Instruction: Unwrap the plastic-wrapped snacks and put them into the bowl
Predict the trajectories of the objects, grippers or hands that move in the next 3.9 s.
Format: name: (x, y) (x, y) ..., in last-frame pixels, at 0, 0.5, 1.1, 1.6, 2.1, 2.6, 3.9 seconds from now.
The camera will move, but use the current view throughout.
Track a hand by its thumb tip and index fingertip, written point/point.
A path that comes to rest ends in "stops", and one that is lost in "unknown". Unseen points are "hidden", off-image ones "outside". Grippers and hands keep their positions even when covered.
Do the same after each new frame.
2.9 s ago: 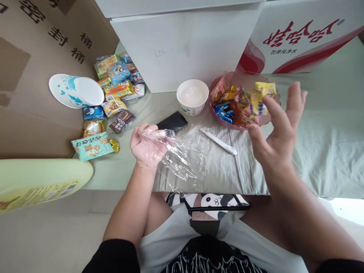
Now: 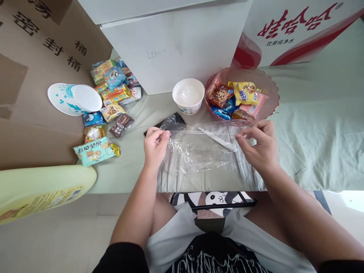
clear plastic wrapper: (199, 150) (210, 167) (190, 179) (202, 148) (203, 140) (204, 143) (204, 155)
left hand: (169, 131)/(170, 137) (170, 130)/(167, 141) (189, 141)/(183, 155) (152, 128)/(178, 125) (191, 142)/(185, 130) (194, 151)/(194, 139) (198, 154)/(190, 143)
right hand: (236, 134)/(237, 138) (247, 147)/(248, 161) (203, 165)/(196, 161) (216, 146)/(219, 153) (217, 142)/(221, 136) (218, 150)/(216, 139) (213, 153)/(217, 156)

